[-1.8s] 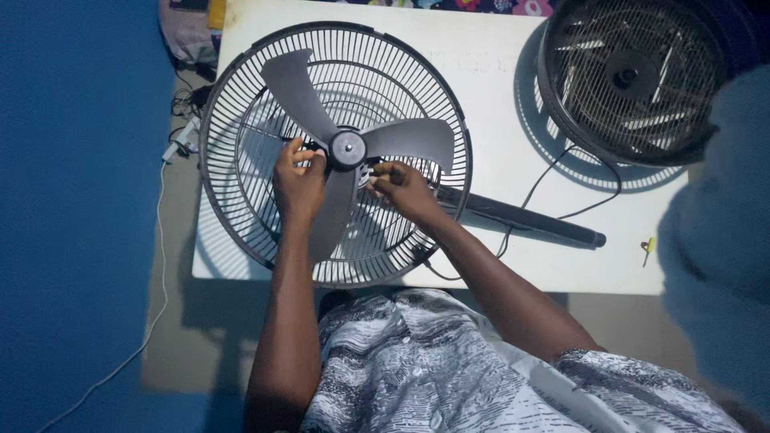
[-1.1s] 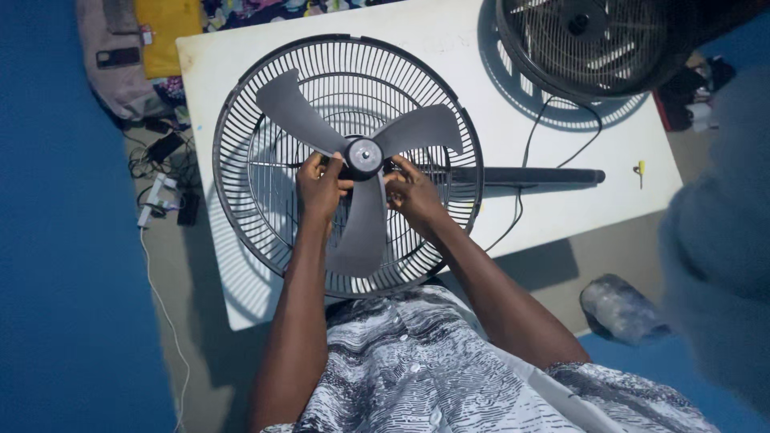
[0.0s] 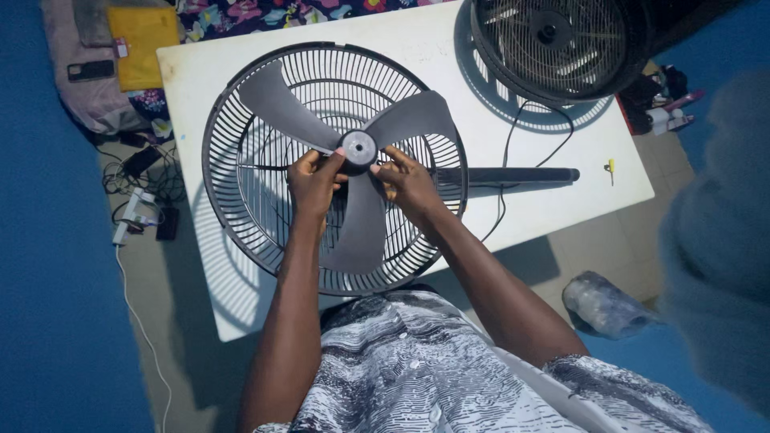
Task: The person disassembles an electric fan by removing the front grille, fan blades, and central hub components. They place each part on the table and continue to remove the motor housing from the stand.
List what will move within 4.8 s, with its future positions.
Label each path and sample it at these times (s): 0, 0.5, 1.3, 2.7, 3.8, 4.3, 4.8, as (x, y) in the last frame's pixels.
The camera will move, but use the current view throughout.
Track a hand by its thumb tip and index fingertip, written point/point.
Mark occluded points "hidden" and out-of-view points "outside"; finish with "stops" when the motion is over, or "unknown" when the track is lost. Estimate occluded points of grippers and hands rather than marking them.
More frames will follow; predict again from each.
dark gray three-blade fan propeller: (357, 149) (364, 133) (398, 105) (419, 122) (501, 113) (577, 56) outside
left hand: (342, 152)/(342, 155) (337, 132)/(342, 137) (372, 131)/(372, 137) (408, 129)/(406, 135) (492, 122)/(488, 127) (509, 105)/(503, 92) (518, 87)/(508, 85)
right hand: (375, 171)/(384, 151) (383, 157)/(397, 126) (432, 108)/(424, 100) (452, 126)/(442, 138) (533, 130)/(513, 124) (607, 65)/(593, 57) outside

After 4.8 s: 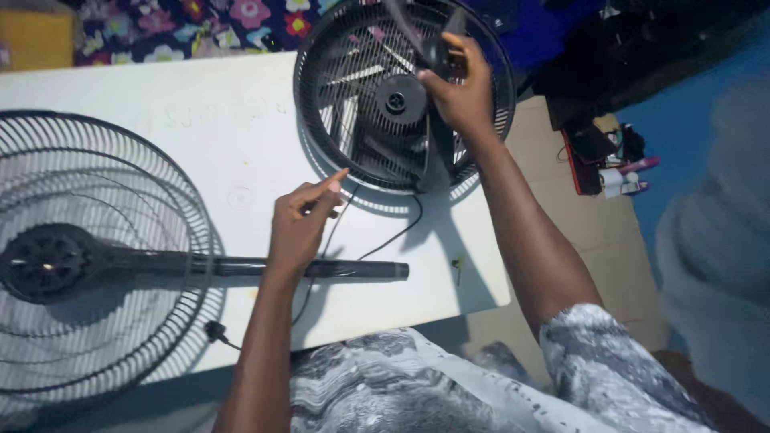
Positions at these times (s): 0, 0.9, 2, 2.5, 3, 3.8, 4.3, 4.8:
dark gray three-blade fan propeller: (438, 57) (399, 82) (447, 94) stops
left hand: (339, 184)/(342, 175) (347, 179)/(331, 153) (248, 277)/(241, 252) (171, 326)/(164, 304) (104, 327)/(93, 309) (171, 297)/(127, 246) (161, 305)/(116, 245) (173, 305)/(118, 248)
right hand: (419, 76)/(444, 35) (391, 100)/(402, 60) (352, 205)/(358, 180) (319, 251)/(321, 238) (239, 293)/(243, 278) (168, 301)/(188, 255) (148, 293)/(182, 238) (180, 282)/(206, 236)

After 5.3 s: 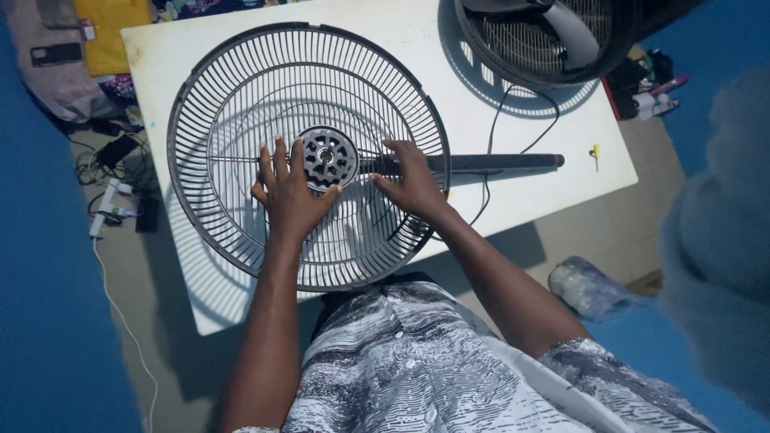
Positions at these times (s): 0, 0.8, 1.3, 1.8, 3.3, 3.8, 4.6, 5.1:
black spoked plastic locking nut: (326, 158) (333, 162) (336, 161) (341, 157) stops
left hand: (338, 194)/(297, 143) (334, 191)/(300, 143) (343, 193)/(304, 145) (351, 188)/(327, 134) (361, 170)/(316, 138) (355, 188)/(323, 133) (354, 186)/(322, 131) (368, 158)/(306, 143)
right hand: (373, 179)/(388, 144) (369, 209)/(377, 163) (359, 213)/(370, 152) (358, 212)/(366, 147) (364, 218)/(370, 145) stops

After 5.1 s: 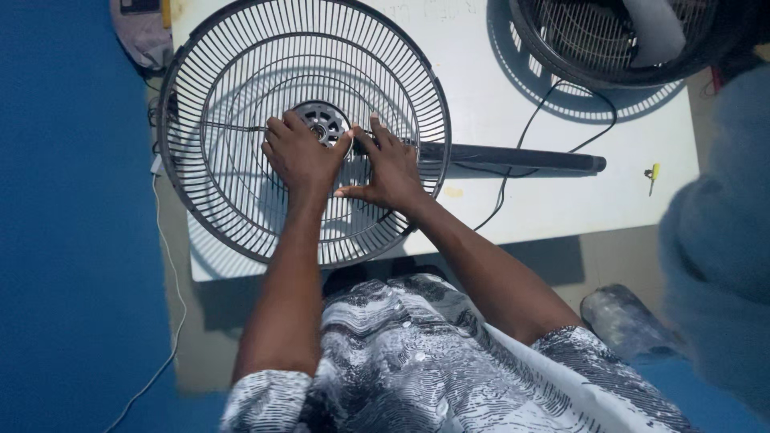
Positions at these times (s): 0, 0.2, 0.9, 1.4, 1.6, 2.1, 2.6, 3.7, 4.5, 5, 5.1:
black spoked plastic locking nut: (318, 129) (320, 131) (323, 131) (325, 136) (324, 133) (333, 142) (335, 151) stops
left hand: (352, 136)/(289, 116) (346, 148)/(292, 105) (352, 147)/(307, 115) (338, 165)/(313, 116) (352, 151)/(297, 120) (342, 174)/(325, 120) (347, 176)/(317, 125) (358, 178)/(322, 133) (326, 178)/(325, 128) (313, 156)/(314, 146) (311, 153)/(314, 150)
right hand: (338, 200)/(356, 124) (340, 200)/(356, 126) (341, 201)/(360, 129) (342, 202)/(361, 130) (341, 202)/(361, 129) (357, 205)/(362, 124) (359, 196)/(363, 121) (364, 197)/(367, 123) stops

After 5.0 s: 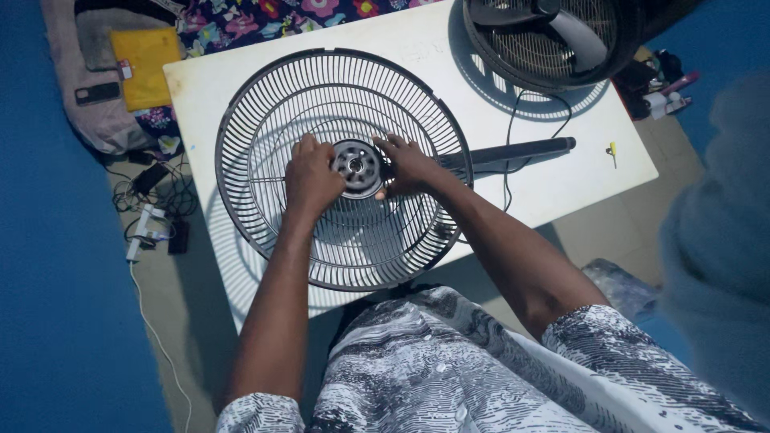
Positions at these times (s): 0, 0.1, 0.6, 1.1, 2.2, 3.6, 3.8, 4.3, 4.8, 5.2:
left hand: (332, 171)/(331, 163) (329, 169)/(331, 166) (332, 169)/(332, 151) (352, 191)/(342, 138) (364, 199)/(356, 143) (368, 197)/(346, 140) (366, 199)/(348, 144) (379, 184)/(343, 141) stops

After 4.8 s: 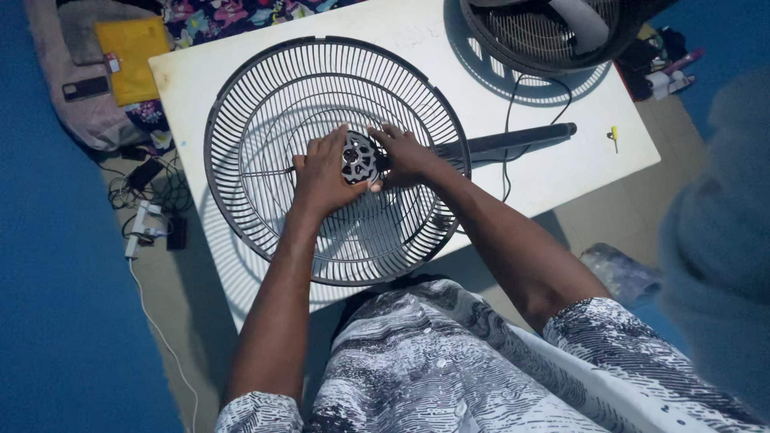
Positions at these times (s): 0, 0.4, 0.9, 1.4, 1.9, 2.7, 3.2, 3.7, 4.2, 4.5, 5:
black spoked plastic locking nut: (354, 158) (353, 156) (358, 155) (355, 148) (308, 111) (380, 113) (490, 105) (570, 88) (571, 70) (570, 55) (539, 41)
left hand: (369, 182)/(340, 126) (372, 182)/(337, 129) (373, 188)/(348, 126) (371, 171)/(340, 116) (265, 112)/(305, 100) (345, 96)/(371, 101) (464, 104)/(458, 92) (528, 102)/(523, 82) (528, 88)/(528, 70) (531, 79)/(533, 60) (542, 51)/(540, 36)
right hand: (378, 197)/(369, 126) (377, 196)/(369, 125) (376, 197)/(369, 126) (376, 196)/(369, 126) (377, 195)/(369, 125) (405, 114)/(406, 129) (522, 100)/(508, 109) (607, 85)/(587, 90) (605, 74)/(586, 80) (599, 59)/(590, 73) (550, 39)/(553, 49)

